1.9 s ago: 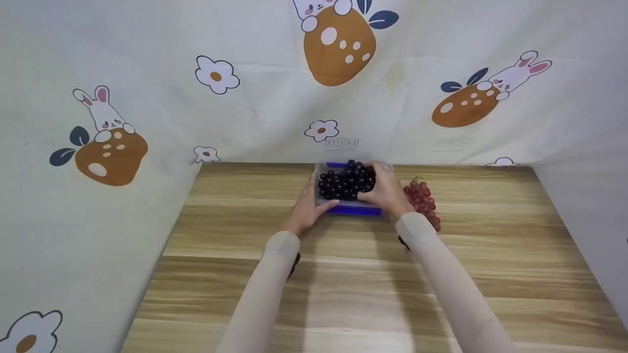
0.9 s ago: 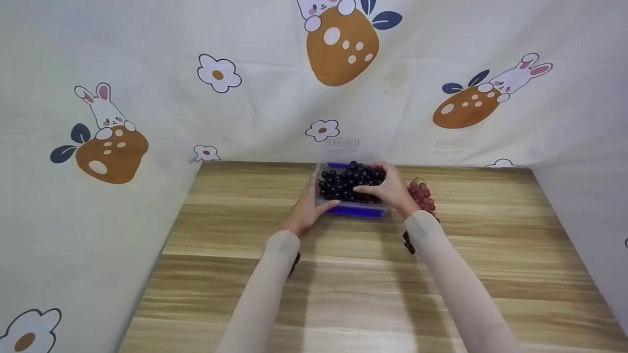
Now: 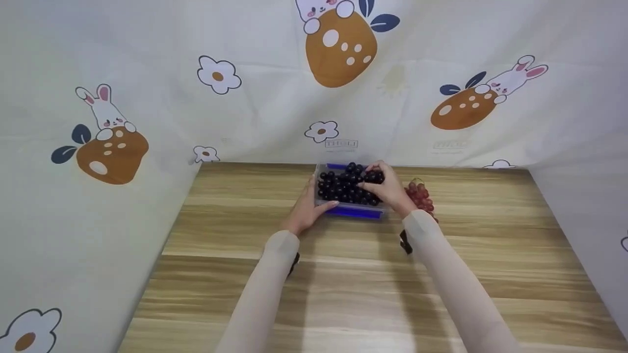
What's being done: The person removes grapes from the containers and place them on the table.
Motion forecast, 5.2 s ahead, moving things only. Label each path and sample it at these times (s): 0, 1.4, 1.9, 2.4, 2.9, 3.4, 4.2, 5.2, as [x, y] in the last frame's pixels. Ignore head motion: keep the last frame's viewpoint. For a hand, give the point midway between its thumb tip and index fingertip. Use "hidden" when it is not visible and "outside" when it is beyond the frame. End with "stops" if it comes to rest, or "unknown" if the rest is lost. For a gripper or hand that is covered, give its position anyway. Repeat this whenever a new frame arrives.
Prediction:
bunch of black grapes: [351, 184] [351, 183] [352, 181] [353, 178] [355, 172] [358, 167] [362, 162] [365, 155]
right hand: [359, 181] [361, 176] [365, 167] [365, 159] [361, 150] [360, 143] [363, 132] [366, 121]

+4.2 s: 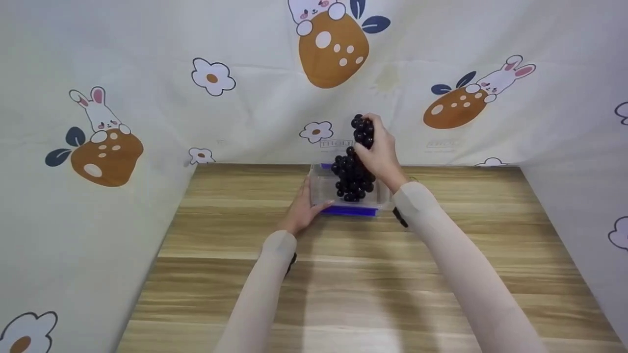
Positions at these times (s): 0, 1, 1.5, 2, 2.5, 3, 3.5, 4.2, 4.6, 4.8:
bunch of black grapes: [356, 162] [359, 155] [362, 151] [362, 149] [366, 147] [371, 149] [373, 150] [376, 152] [379, 155] [379, 157]
right hand: [356, 132] [360, 121] [362, 117] [364, 114] [368, 112] [373, 112] [376, 114] [380, 115] [383, 117] [383, 119]

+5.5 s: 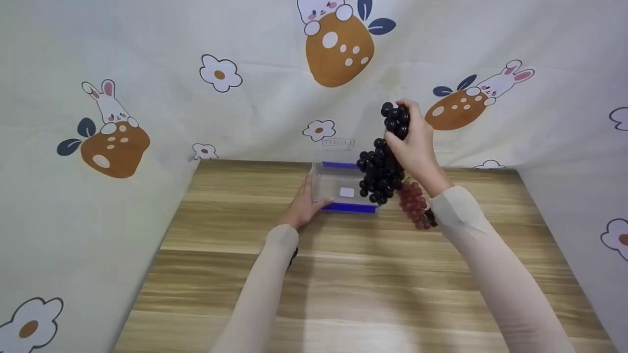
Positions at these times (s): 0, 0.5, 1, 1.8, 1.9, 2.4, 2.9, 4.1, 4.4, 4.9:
bunch of black grapes: [385, 157] [387, 157] [390, 159] [392, 164] [393, 164] [395, 168] [399, 172] [415, 182] [418, 187] [422, 193]
right hand: [390, 119] [391, 119] [396, 122] [398, 125] [399, 126] [403, 129] [407, 133] [426, 146] [429, 151] [435, 158]

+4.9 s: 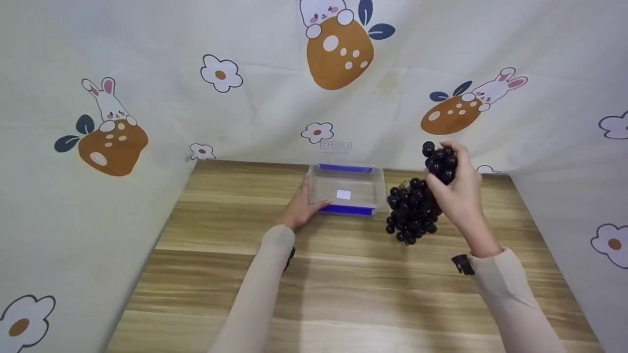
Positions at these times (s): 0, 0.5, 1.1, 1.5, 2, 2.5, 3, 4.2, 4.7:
bunch of black grapes: [419, 195] [424, 199] [423, 206] [425, 211] [423, 218] [420, 223] [420, 232] [427, 241] [432, 244]
right hand: [432, 161] [437, 165] [436, 173] [436, 177] [433, 185] [430, 193] [429, 202] [438, 216] [447, 221]

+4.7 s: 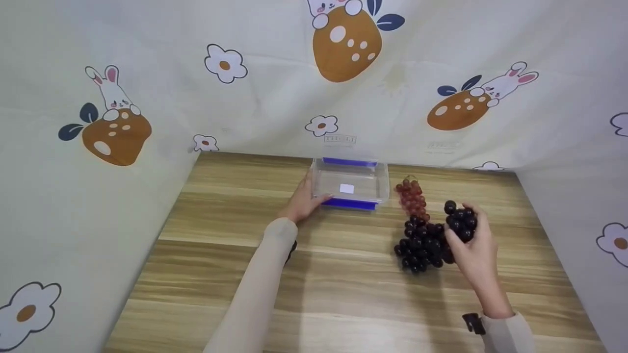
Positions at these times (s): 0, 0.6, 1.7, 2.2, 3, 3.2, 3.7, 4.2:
bunch of black grapes: [436, 240] [439, 242] [446, 247] [446, 250] [449, 255] stops
right hand: [452, 218] [461, 223] [474, 229] [472, 236] [482, 252] [481, 256] [482, 256] [488, 254]

